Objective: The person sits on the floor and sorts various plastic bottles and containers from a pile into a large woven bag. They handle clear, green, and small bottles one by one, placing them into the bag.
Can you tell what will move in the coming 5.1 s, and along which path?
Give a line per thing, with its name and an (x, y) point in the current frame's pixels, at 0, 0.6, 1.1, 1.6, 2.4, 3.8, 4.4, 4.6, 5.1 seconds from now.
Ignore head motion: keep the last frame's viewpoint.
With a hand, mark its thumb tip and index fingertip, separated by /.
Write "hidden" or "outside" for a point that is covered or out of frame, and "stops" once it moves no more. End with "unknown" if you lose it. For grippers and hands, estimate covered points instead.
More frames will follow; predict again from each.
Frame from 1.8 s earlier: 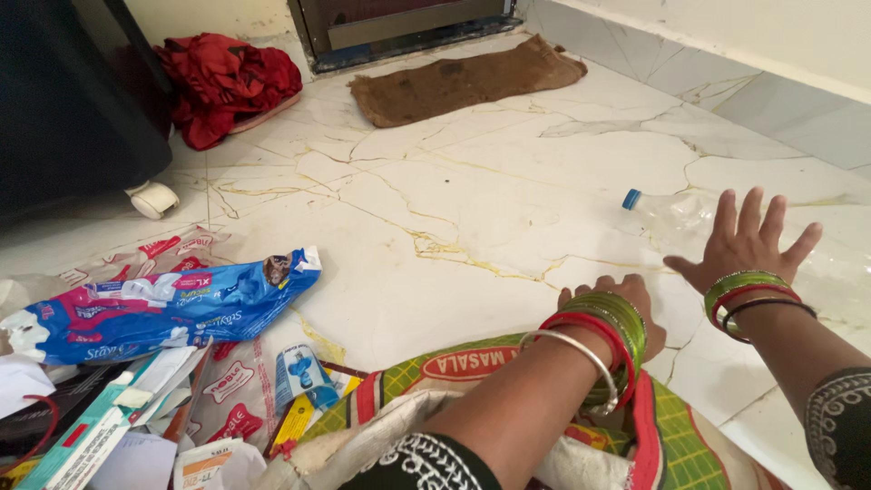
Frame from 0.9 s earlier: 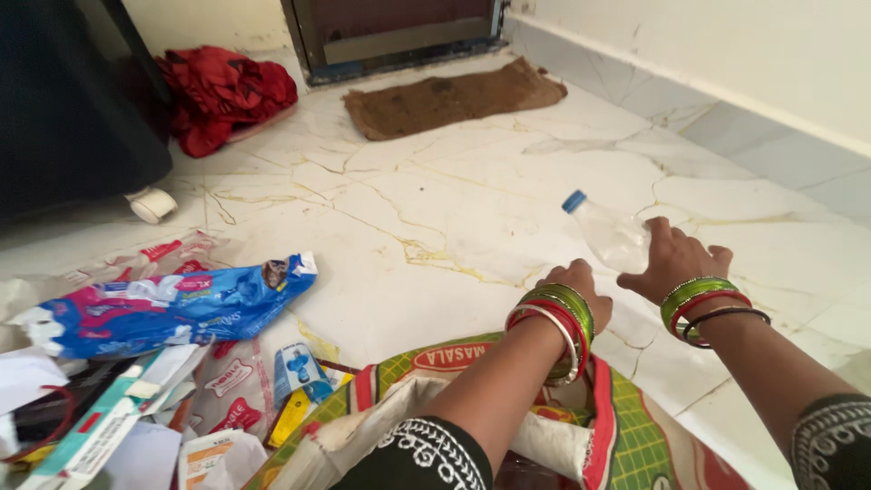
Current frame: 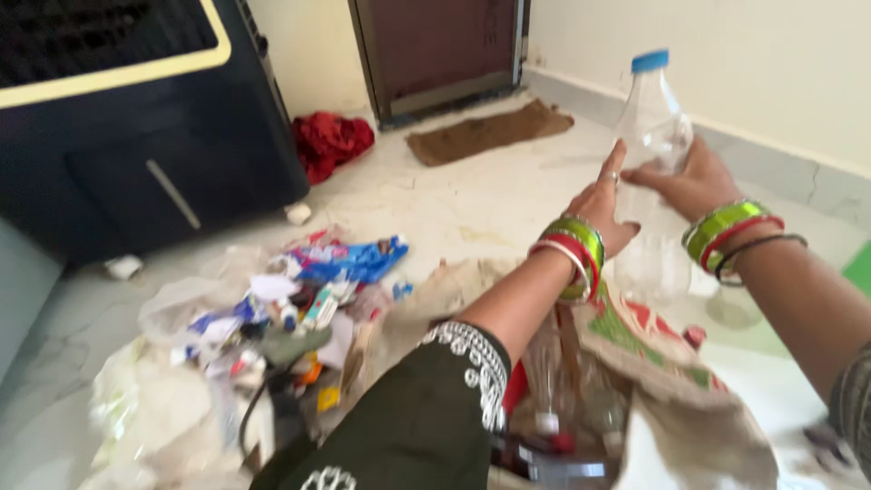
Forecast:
clear plastic bottle with blue cap: (653, 184) (672, 296) (607, 322) (643, 336) (657, 413) (647, 386) (655, 362) (644, 346) (640, 338)
large woven bag: (572, 388) (556, 436) (556, 418) (561, 421) (550, 399) (543, 386) (529, 384) stops
left hand: (638, 229)/(615, 137) (569, 407)/(604, 343) (546, 348)/(577, 317) (571, 330)/(589, 312) (597, 243)/(601, 232) (695, 452)/(636, 343) (713, 403)/(632, 313) (699, 408)/(623, 328) (684, 418)/(627, 344)
right hand: (626, 176)/(653, 149) (654, 304)/(687, 254) (584, 351)/(618, 276) (617, 350)/(638, 284) (608, 369)/(623, 325) (746, 401)/(754, 391) (708, 322)/(719, 319) (710, 317)/(714, 315) (727, 311)/(740, 314)

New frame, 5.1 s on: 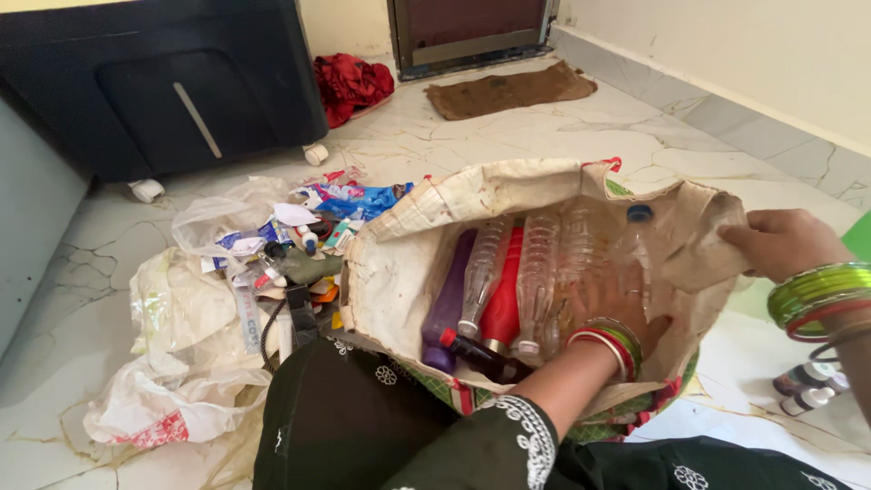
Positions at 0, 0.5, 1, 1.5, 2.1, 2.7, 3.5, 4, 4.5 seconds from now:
clear plastic bottle with blue cap: (640, 272) (630, 256) (621, 241) (621, 241) (621, 241) (621, 241) hidden hidden hidden
large woven bag: (538, 293) (525, 286) (528, 272) (528, 272) (533, 280) (513, 272) stops
bunch of small medicine bottles: hidden hidden (682, 304) (682, 304) (682, 304) (681, 306) (726, 326) (757, 339) (788, 342)
left hand: (668, 321)/(628, 260) (700, 236)/(675, 200) outside/(866, 143) outside (706, 234)/(686, 200) (760, 240)/(744, 200) (749, 278)/(726, 252) (741, 267)/(719, 245) (702, 249)/(701, 236)
right hand: (722, 230)/(734, 237) (720, 225)/(724, 222) (708, 281)/(697, 250) (761, 295)/(759, 274) (709, 341)/(713, 314) (675, 291)/(677, 268) (700, 296)/(686, 278) (779, 352)/(745, 329) (663, 254)/(669, 234)

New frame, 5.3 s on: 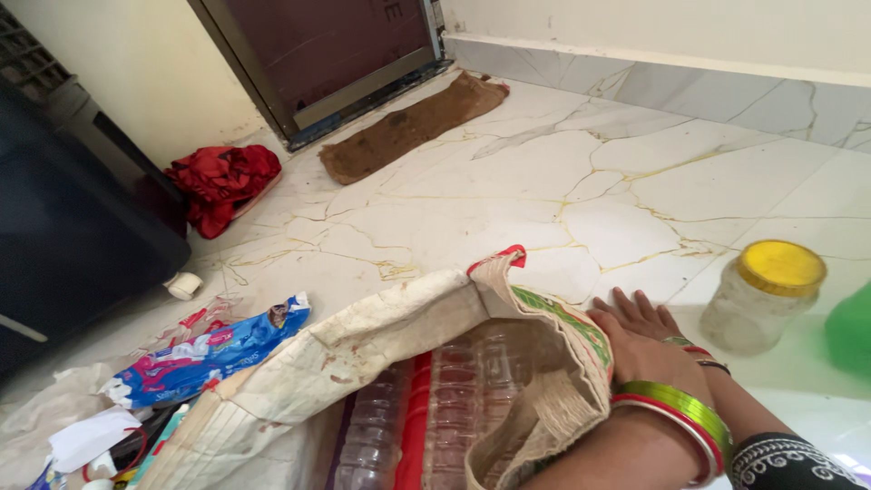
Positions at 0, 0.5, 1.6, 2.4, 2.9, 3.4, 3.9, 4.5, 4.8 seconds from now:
large woven bag: (408, 402) (397, 406) outside outside outside outside outside outside outside
clear jar with yellow lid: (759, 297) (759, 297) (818, 325) outside outside outside outside (292, 470) (354, 476)
left hand: (645, 359)/(626, 328) (690, 380)/(673, 318) (799, 451)/(833, 274) outside outside outside (213, 469)/(234, 438) (164, 465)/(176, 440) (173, 467)/(187, 433)
right hand: (598, 363)/(592, 310) (704, 272)/(701, 215) (787, 354)/(796, 266) outside/(174, 472) outside outside (286, 481)/(270, 407) (279, 452)/(334, 369) (322, 430)/(376, 378)

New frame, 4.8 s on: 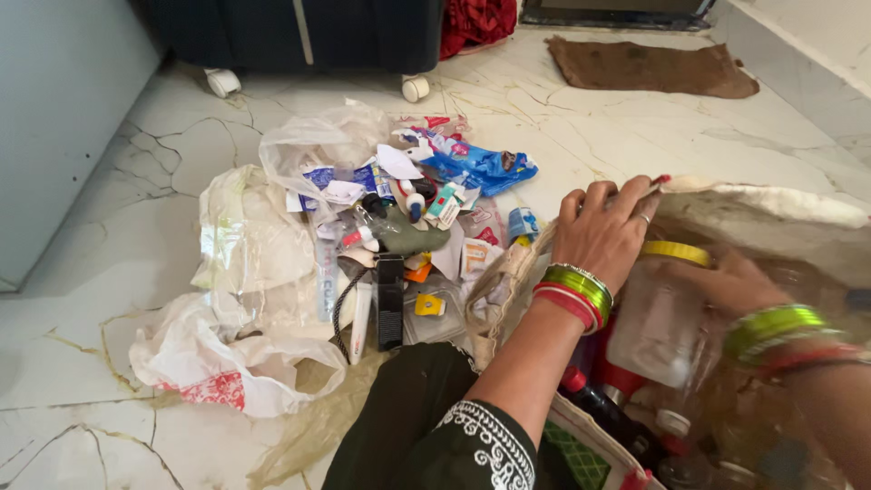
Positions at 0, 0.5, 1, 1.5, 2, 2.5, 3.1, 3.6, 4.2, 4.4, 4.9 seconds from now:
large woven bag: (687, 340) (671, 343) (666, 342) (676, 357) (698, 369) (728, 371) (728, 371) (728, 371) (728, 371) (725, 381) (748, 385)
clear jar with yellow lid: (660, 313) (652, 303) (635, 290) (641, 321) (641, 321) (641, 321) (643, 308) (638, 312) (618, 327) stops
left hand: (638, 225)/(648, 208) (629, 233)/(647, 206) (626, 238)/(641, 204) (619, 244)/(649, 203) (613, 255)/(653, 214) (660, 300)/(721, 269) (670, 357)/(687, 318) (666, 385)/(688, 337) (711, 409)/(735, 336) (778, 461)/(796, 370) outside
right hand: (661, 268)/(688, 258) (641, 284)/(692, 242) (600, 303)/(636, 250) (669, 300)/(703, 240) (659, 327)/(683, 287) (713, 325)/(757, 277) (714, 332)/(752, 288) (702, 447)/(726, 376) (820, 481)/(811, 411) outside/(867, 424) outside

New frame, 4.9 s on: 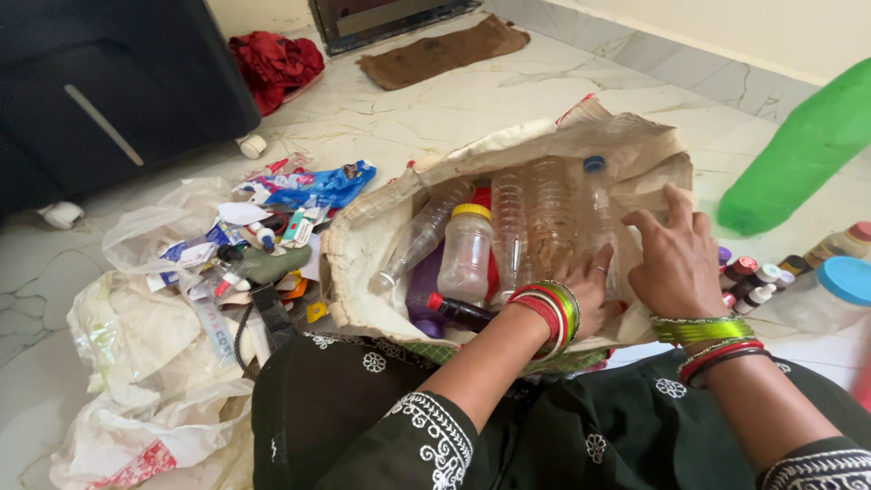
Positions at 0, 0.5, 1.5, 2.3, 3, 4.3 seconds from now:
large woven bag: (510, 245) (524, 234) (529, 242) stops
clear jar with blue lid: (823, 295) (823, 295) (823, 295) (804, 291) (809, 298) (823, 149)
left hand: (621, 307)/(603, 243) (635, 265)/(644, 210) (850, 212)/(870, 167) (819, 292)/(809, 240) (853, 305)/(870, 256) outside/(859, 76)
right hand: (643, 266)/(629, 219) (718, 208)/(695, 180) (810, 234)/(835, 183) (834, 291)/(867, 253) (834, 287)/(869, 247) outside

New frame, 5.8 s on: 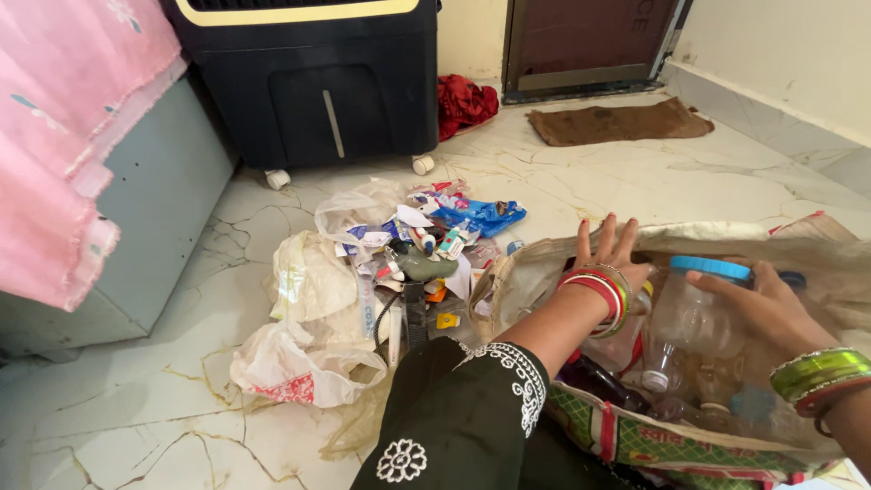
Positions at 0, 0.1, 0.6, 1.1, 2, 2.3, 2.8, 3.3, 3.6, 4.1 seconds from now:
large woven bag: (680, 347) (677, 341) (675, 323) (664, 311) (667, 306) (666, 304) (676, 312) (709, 339) stops
clear jar with blue lid: (698, 306) (692, 305) (625, 271) (608, 257) (620, 249) (629, 244) (645, 264) stops
left hand: (654, 304)/(647, 271) (635, 271)/(629, 265) (607, 224)/(610, 223) (601, 212)/(612, 203) (589, 216)/(607, 200) (609, 221)/(628, 211) (602, 247)/(628, 207) (648, 251)/(678, 220) (741, 245)/(788, 205) outside
right hand: (696, 280)/(728, 273) (693, 277)/(717, 272) (636, 229)/(636, 261) (593, 264)/(635, 225) (621, 261)/(622, 224) (616, 252)/(618, 235) (624, 285)/(652, 225) (677, 273)/(708, 204) (761, 265)/(815, 181) outside

